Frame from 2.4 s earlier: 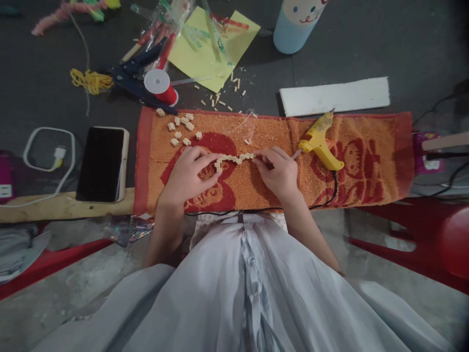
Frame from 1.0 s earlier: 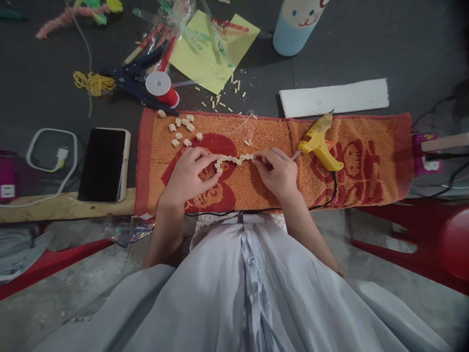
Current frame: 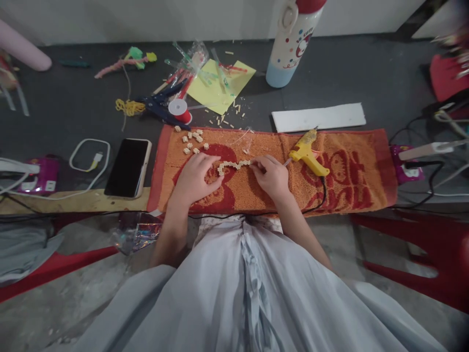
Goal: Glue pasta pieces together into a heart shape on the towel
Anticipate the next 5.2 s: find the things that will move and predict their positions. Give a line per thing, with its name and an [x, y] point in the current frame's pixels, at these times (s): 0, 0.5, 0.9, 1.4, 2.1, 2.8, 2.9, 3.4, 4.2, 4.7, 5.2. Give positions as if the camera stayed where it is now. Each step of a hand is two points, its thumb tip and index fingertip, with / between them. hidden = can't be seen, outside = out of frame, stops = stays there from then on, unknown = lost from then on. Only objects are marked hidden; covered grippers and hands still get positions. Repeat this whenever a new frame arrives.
chain of glued pasta pieces: [230, 164] [230, 164] [230, 164] [230, 164] [230, 164] [240, 162] stops
left hand: [221, 175]/[221, 160] [236, 188]/[237, 168] [234, 183]/[229, 164] [231, 182]/[224, 166] [232, 182]/[225, 166] [240, 171]/[242, 161] [241, 168]/[241, 158] [241, 164]/[241, 162] stops
right hand: [253, 165]/[250, 163] [253, 165]/[250, 163] [253, 165]/[250, 163] [253, 166]/[250, 163] [253, 165]/[250, 162] [254, 165]/[252, 163] [253, 165]/[252, 164] [254, 164]/[252, 163] [305, 158]/[311, 149] [301, 158]/[312, 152] unknown

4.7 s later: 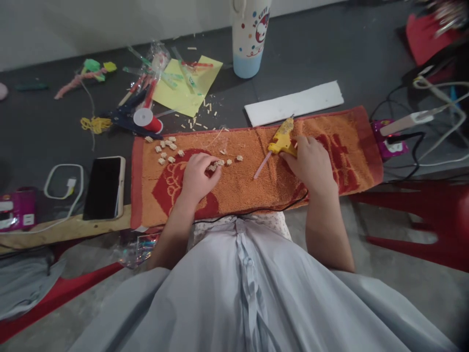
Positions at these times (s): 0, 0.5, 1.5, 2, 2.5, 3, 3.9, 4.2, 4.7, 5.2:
yellow hot glue gun: [283, 140] [277, 148] [260, 168] [258, 166] [258, 166] [260, 166] [258, 167] [264, 168] [300, 144] [293, 147]

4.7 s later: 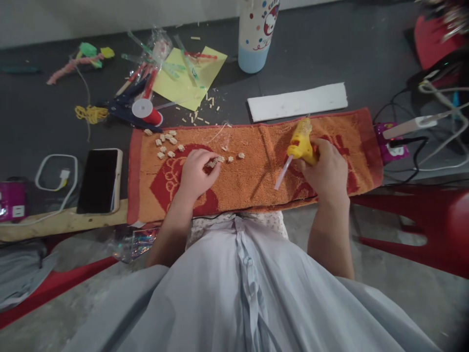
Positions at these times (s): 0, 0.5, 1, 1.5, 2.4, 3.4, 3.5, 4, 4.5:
right hand: [296, 157]/[307, 143] [244, 166]/[243, 158] [234, 161]/[233, 161] [234, 165]/[232, 164] stops

